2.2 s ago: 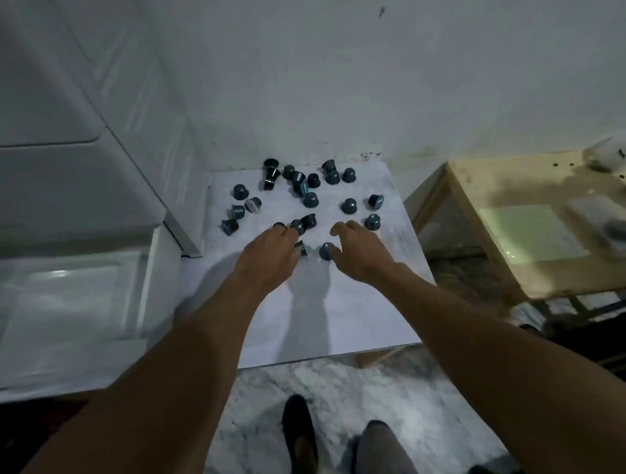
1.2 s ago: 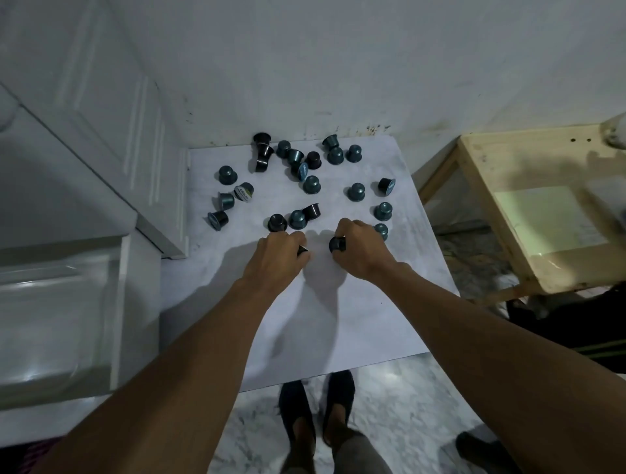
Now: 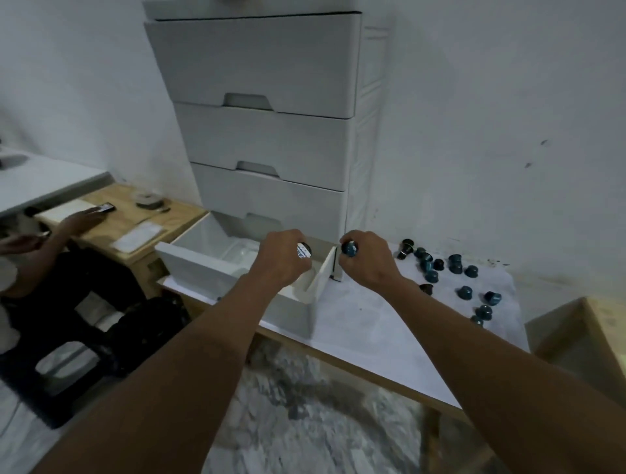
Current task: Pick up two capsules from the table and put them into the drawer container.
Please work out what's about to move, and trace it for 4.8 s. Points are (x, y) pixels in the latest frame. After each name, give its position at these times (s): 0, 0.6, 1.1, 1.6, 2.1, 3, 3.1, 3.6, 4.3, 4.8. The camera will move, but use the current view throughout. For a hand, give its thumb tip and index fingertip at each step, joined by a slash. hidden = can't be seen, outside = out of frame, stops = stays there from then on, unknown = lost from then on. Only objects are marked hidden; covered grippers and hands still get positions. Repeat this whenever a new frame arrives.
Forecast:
teal capsule with white lid: (304, 250) (224, 232) (237, 245) (233, 263) (230, 271) (216, 272) (216, 271) hidden hidden hidden
teal capsule with blue lid: (349, 248) (265, 240) (264, 252) (255, 270) (247, 278) (228, 278) (230, 277) hidden hidden hidden
left hand: (308, 260)/(305, 247) (227, 240)/(232, 227) (236, 250)/(243, 244) (229, 267)/(239, 262) (232, 268)/(238, 269) (221, 268)/(226, 267) (222, 263)/(228, 264) (220, 236)/(223, 225) (296, 271)/(302, 257) (413, 296)/(411, 281)
right hand: (343, 256)/(340, 245) (260, 248)/(262, 237) (259, 256)/(262, 249) (248, 273)/(254, 267) (252, 274)/(251, 274) (237, 274)/(234, 275) (238, 272)/(238, 273) (253, 242)/(267, 237) (335, 294)/(361, 289) (462, 317)/(475, 311)

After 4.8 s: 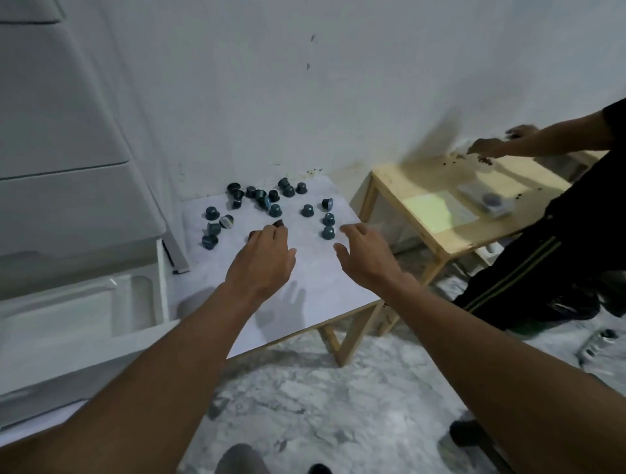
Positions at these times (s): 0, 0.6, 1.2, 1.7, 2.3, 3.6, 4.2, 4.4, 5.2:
black capsule with blue lid: (279, 224) hidden hidden hidden (291, 188) outside outside outside (32, 351)
teal capsule with white lid: (328, 233) (328, 233) (319, 233) (320, 230) (324, 186) (68, 291) (36, 304) (51, 301) (66, 338)
left hand: (290, 250)/(279, 235) (288, 222)/(282, 218) (289, 232)/(288, 226) (289, 224)/(292, 222) (300, 189)/(295, 183) (24, 326)/outside outside (6, 334)/outside (23, 364)/(41, 343)
right hand: (338, 243)/(342, 231) (320, 225)/(320, 219) (318, 228)/(318, 231) (317, 227)/(313, 225) (313, 187)/(320, 182) (59, 312)/(55, 272) (33, 321)/(31, 305) (40, 318)/(41, 294) (57, 351)/(58, 334)

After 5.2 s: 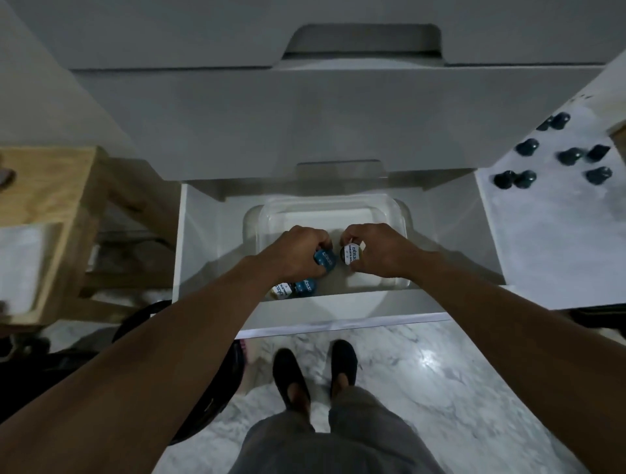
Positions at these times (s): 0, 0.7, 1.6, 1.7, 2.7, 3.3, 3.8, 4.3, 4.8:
black capsule with blue lid: (324, 258) (327, 284) hidden hidden (322, 282) stops
teal capsule with white lid: (351, 253) (345, 281) hidden hidden (345, 281) stops
black capsule with blue lid: (505, 180) (505, 180) (505, 180) (505, 180) (505, 180) (505, 180) (500, 178) (539, 155) (588, 190)
teal capsule with white lid: (525, 179) (525, 179) (525, 179) (525, 179) (525, 179) (525, 179) (523, 174) (574, 164) outside
left hand: (323, 270)/(330, 252) (325, 278)/(326, 273) (442, 241)/(432, 214) (500, 256)/(485, 230) (620, 187)/(594, 179) (536, 168)/(522, 165) (512, 176)/(500, 170) (565, 162)/(552, 148) outside/(592, 177)
right hand: (350, 266)/(343, 247) (355, 275)/(344, 273) (538, 250)/(547, 223) (589, 266)/(592, 241) outside (560, 173)/(551, 163) (527, 174)/(523, 174) (562, 172)/(570, 160) outside

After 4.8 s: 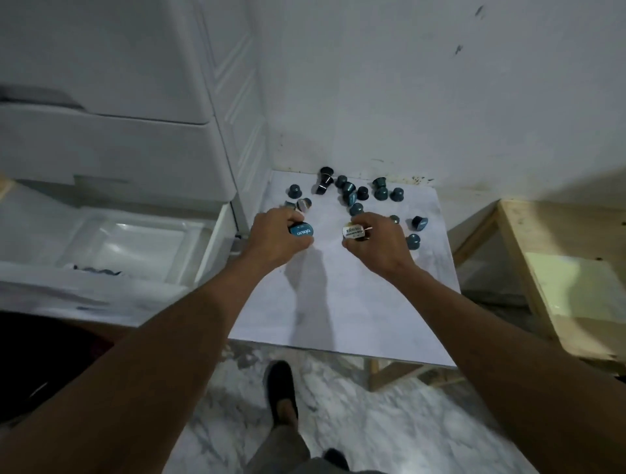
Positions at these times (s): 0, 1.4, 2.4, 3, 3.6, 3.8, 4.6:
black capsule with blue lid: (300, 230) (114, 238) (144, 274) (141, 283) hidden hidden hidden
teal capsule with white lid: (354, 232) (147, 237) (159, 274) (160, 288) hidden hidden hidden
left hand: (314, 240)/(301, 219) (111, 250)/(119, 230) (133, 266)/(145, 264) (128, 275)/(139, 273) (123, 237)/(129, 229) (113, 235)/(120, 225) (381, 269)/(375, 255)
right hand: (346, 240)/(353, 220) (136, 247)/(142, 230) (159, 267)/(160, 264) (157, 279)/(165, 276) (157, 239)/(165, 242) (173, 254)/(189, 248) (425, 293)/(436, 281)

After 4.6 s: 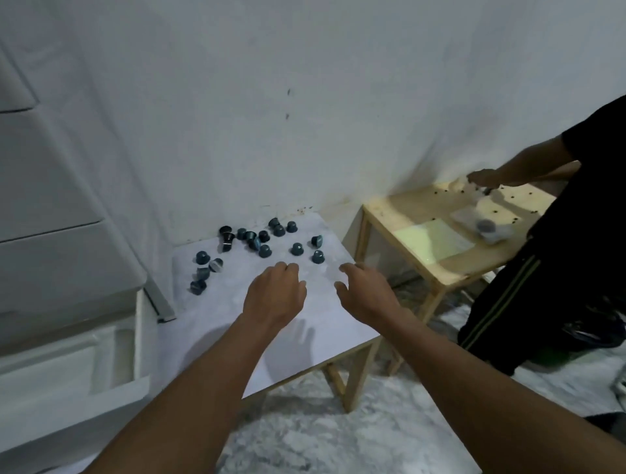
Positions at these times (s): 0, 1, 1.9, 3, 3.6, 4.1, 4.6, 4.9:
teal capsule with white lid: (296, 249) hidden (291, 268) outside outside outside outside outside
teal capsule with blue lid: (318, 256) (318, 255) (328, 265) outside outside (9, 398) (4, 401) outside
left hand: (301, 276)/(293, 269) (301, 245)/(301, 239) (299, 270)/(289, 263) outside outside outside outside outside
right hand: (338, 279)/(342, 268) (316, 251)/(315, 248) (323, 272)/(324, 258) outside outside (4, 410)/(8, 388) outside/(4, 389) outside/(3, 403)

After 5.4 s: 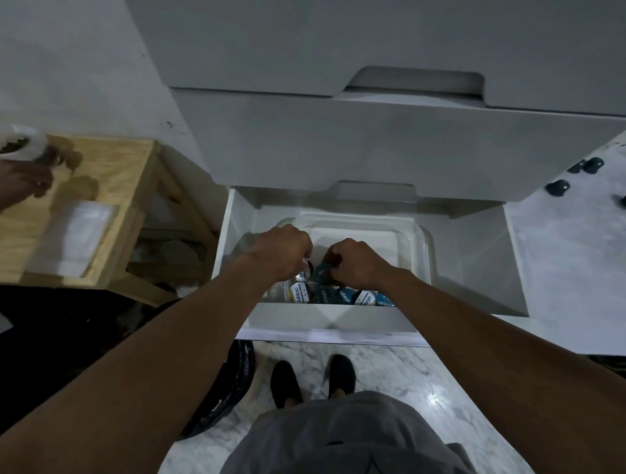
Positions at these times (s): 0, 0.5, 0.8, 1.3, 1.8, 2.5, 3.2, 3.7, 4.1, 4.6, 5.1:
teal capsule with white lid: (558, 188) (558, 188) (558, 188) (558, 188) (558, 188) (558, 188) hidden hidden (613, 177) outside (610, 332)
black capsule with blue lid: outside outside outside outside outside outside outside (612, 200) outside outside outside
left hand: (307, 259)/(310, 248) (308, 263)/(310, 247) (310, 256)/(303, 242) (370, 247)/(364, 219) outside outside (604, 181)/(594, 179) (564, 187)/(562, 190) (616, 180)/(614, 167) outside outside/(606, 314)
right hand: (330, 272)/(325, 266) (328, 273)/(322, 263) (332, 258)/(333, 246) (429, 254)/(437, 235) outside outside outside outside/(613, 194) outside outside outside

